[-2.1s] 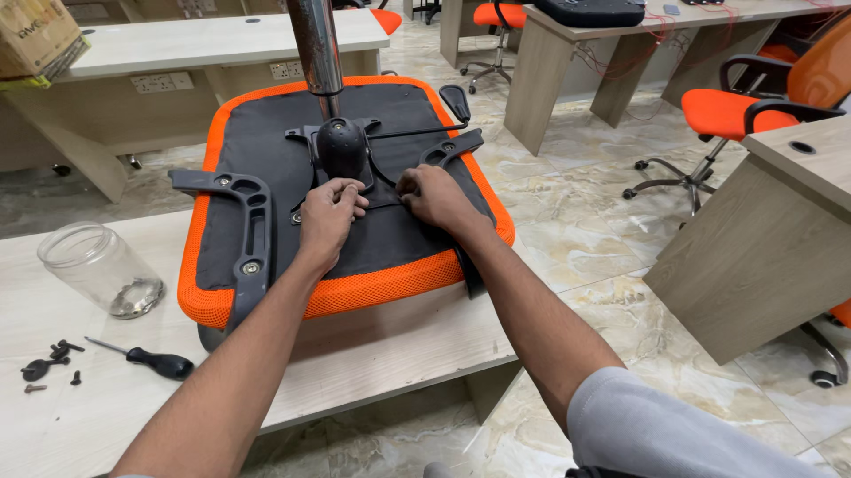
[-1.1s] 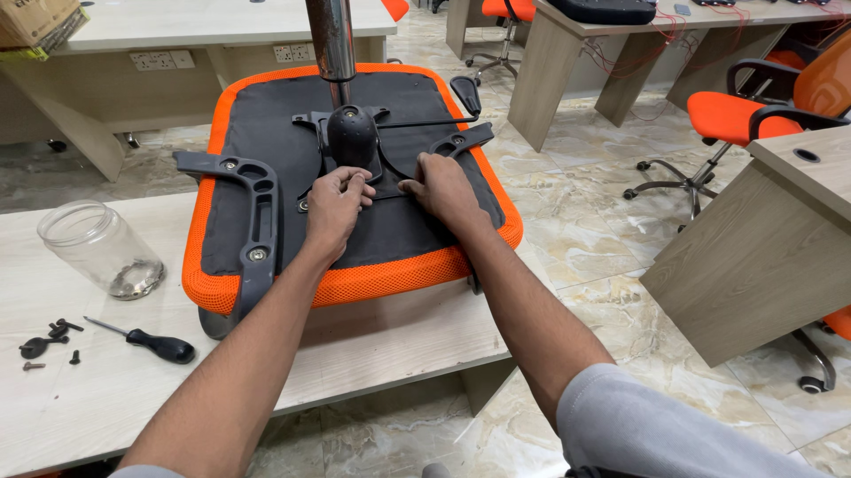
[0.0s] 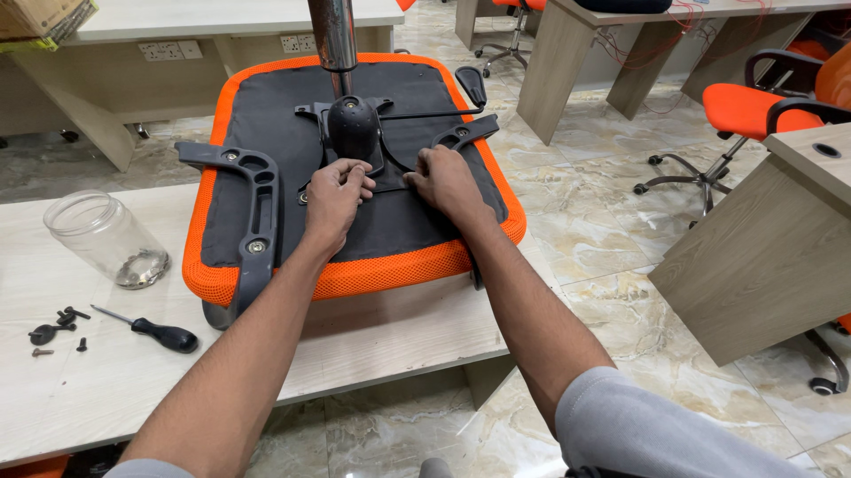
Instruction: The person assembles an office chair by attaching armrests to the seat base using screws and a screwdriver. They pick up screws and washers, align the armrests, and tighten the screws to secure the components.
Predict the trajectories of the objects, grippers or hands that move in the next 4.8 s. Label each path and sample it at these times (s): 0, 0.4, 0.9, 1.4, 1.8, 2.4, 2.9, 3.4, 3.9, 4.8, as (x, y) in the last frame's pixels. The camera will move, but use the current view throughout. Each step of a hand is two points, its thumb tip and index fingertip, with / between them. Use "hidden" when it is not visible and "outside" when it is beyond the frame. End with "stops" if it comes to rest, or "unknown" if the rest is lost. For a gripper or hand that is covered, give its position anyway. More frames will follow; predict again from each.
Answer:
left hand: (360, 167)/(372, 169) (360, 167)/(371, 169) (361, 167)/(372, 170) (360, 167)/(372, 168) (361, 167)/(372, 169) (362, 169)/(373, 171) (363, 170)/(373, 172) (361, 172)/(372, 173) (335, 181)/(348, 180) (188, 344)/(159, 322)
right hand: (410, 180)/(423, 176) (411, 182)/(426, 179) (410, 184)/(418, 172) (412, 184)/(416, 164) (412, 186)/(414, 169) (416, 187)/(406, 175) (422, 181)/(412, 174) (411, 189)/(412, 176) (344, 175)/(345, 167) (170, 354)/(183, 327)

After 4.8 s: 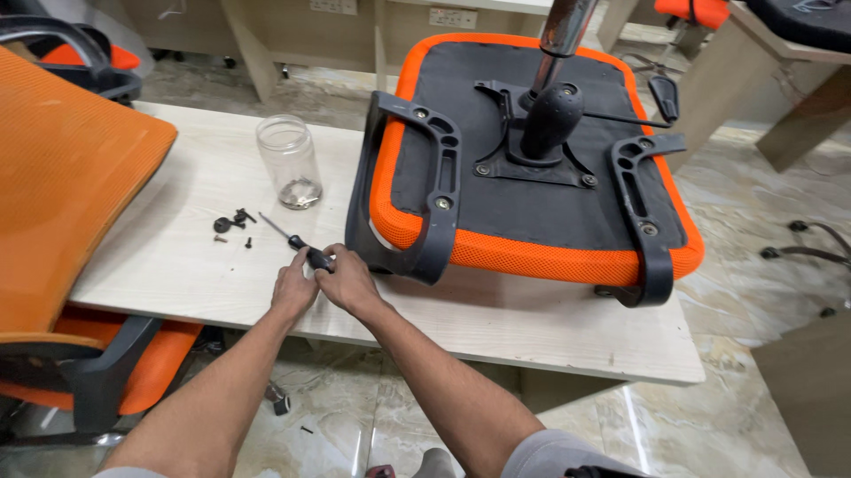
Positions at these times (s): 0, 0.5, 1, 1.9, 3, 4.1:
black-handled screwdriver: (306, 251) (304, 250) (296, 247) (435, 225) (713, 54) (653, 58)
long black bolt: (247, 215) (247, 215) (276, 209) (248, 202) stops
left hand: (321, 271)/(302, 244) (339, 277)/(322, 248) (320, 263)/(305, 248) (396, 201)/(420, 211) (619, 168)/(623, 164) (620, 153)/(615, 151)
right hand: (319, 275)/(329, 255) (335, 286)/(345, 267) (327, 296)/(337, 274) (424, 247)/(422, 228) (700, 61)/(685, 55) (640, 72)/(629, 58)

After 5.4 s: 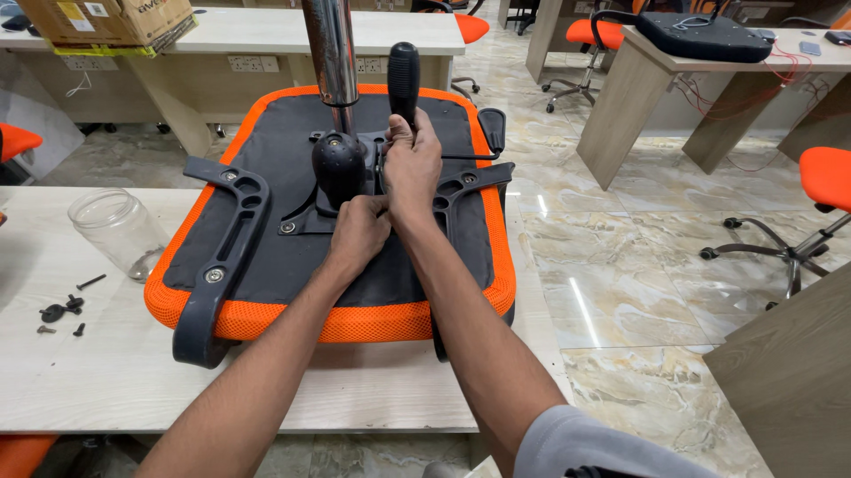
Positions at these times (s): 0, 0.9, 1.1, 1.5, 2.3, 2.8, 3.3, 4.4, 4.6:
black-handled screwdriver: (403, 113) (387, 125) (389, 119) (386, 122) (393, 127) (389, 118) (391, 115) (393, 122) (393, 123)
right hand: (390, 116)/(386, 117) (389, 105)/(369, 102) (383, 102)/(370, 99) (383, 98)/(366, 99) (360, 89)/(368, 104) (353, 86)/(362, 106) (360, 84)/(366, 104) (356, 89)/(369, 104) (353, 86)/(374, 108)

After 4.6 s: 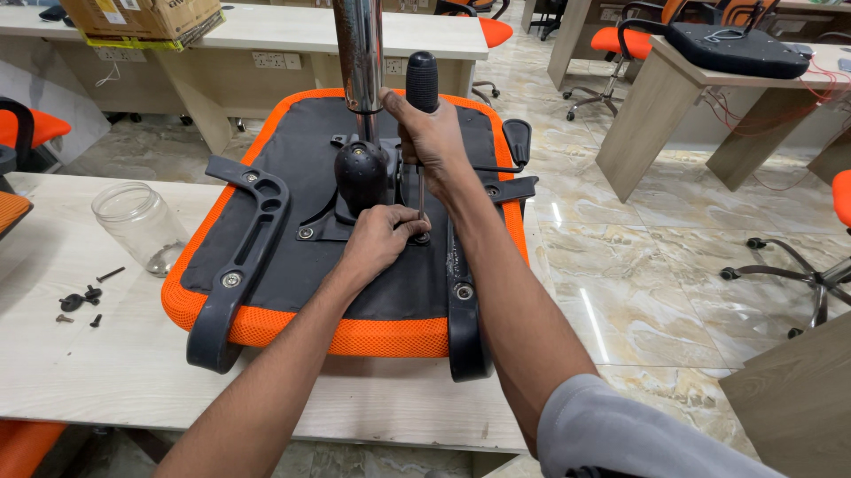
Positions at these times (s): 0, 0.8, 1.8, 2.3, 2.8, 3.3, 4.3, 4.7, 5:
black-handled screwdriver: (422, 133) (415, 131) (423, 128) (410, 136) (492, 206) (342, 238) (212, 335) (200, 337) (202, 333)
left hand: (424, 224)/(425, 223) (424, 224)/(427, 221) (419, 226)/(419, 220) (410, 211)/(415, 207) (407, 212)/(404, 206) (270, 266)/(265, 231) (84, 347)/(102, 332) (52, 315)/(45, 299) (69, 310)/(71, 307)
right hand: (384, 95)/(403, 117) (377, 96)/(393, 111) (398, 93)/(402, 116) (365, 108)/(371, 125) (505, 199)/(544, 207) (329, 299)/(361, 276) (144, 373)/(175, 356) (132, 375)/(158, 342) (132, 368)/(163, 335)

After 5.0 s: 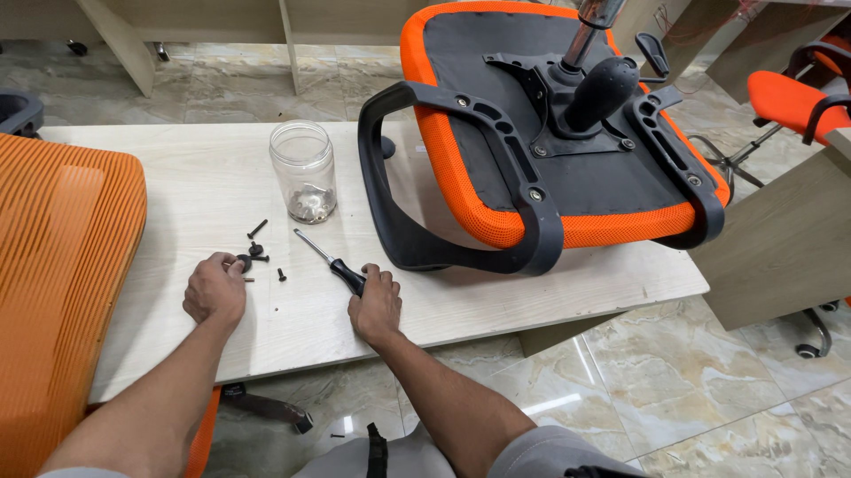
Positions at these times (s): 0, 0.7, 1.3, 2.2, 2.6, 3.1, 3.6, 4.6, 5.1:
black-handled screwdriver: (342, 271) (332, 245) (332, 245) hidden hidden hidden hidden hidden hidden
round black plastic spacer: (242, 263) (370, 265) (622, 308) (846, 268) (812, 177) (739, 41) outside hidden hidden
left hand: (240, 268)/(235, 266) (356, 266)/(368, 256) (604, 294)/(618, 297) (823, 268)/(834, 267) (800, 166)/(796, 179) (737, 36)/(727, 40) outside (603, 15)/(595, 13) (599, 20)/(590, 18)
right hand: (357, 302)/(367, 268) (372, 278)/(374, 256) (634, 317)/(637, 300) outside (822, 183)/(825, 168) (739, 49)/(739, 33) outside (587, 29)/(567, 20) (595, 19)/(583, 15)

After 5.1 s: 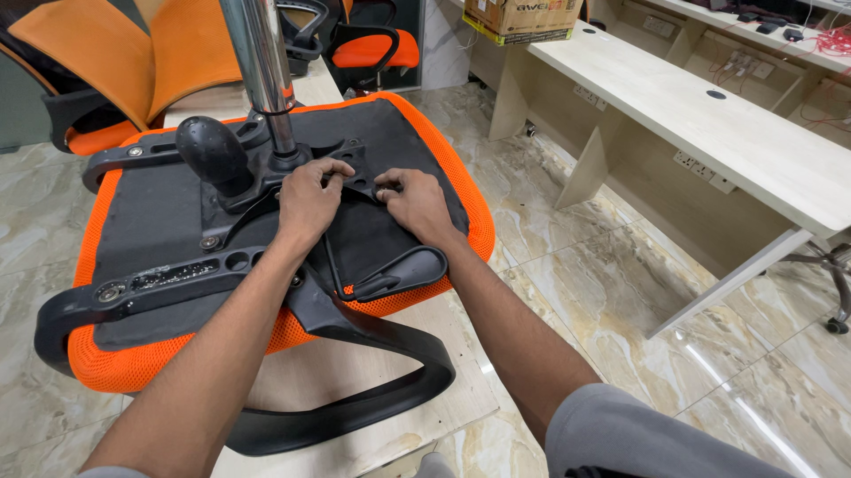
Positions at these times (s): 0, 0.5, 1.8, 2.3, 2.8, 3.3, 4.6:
right hand: (379, 195)/(379, 181) (385, 189)/(393, 189) (373, 202)/(380, 188) (375, 201)/(385, 195) stops

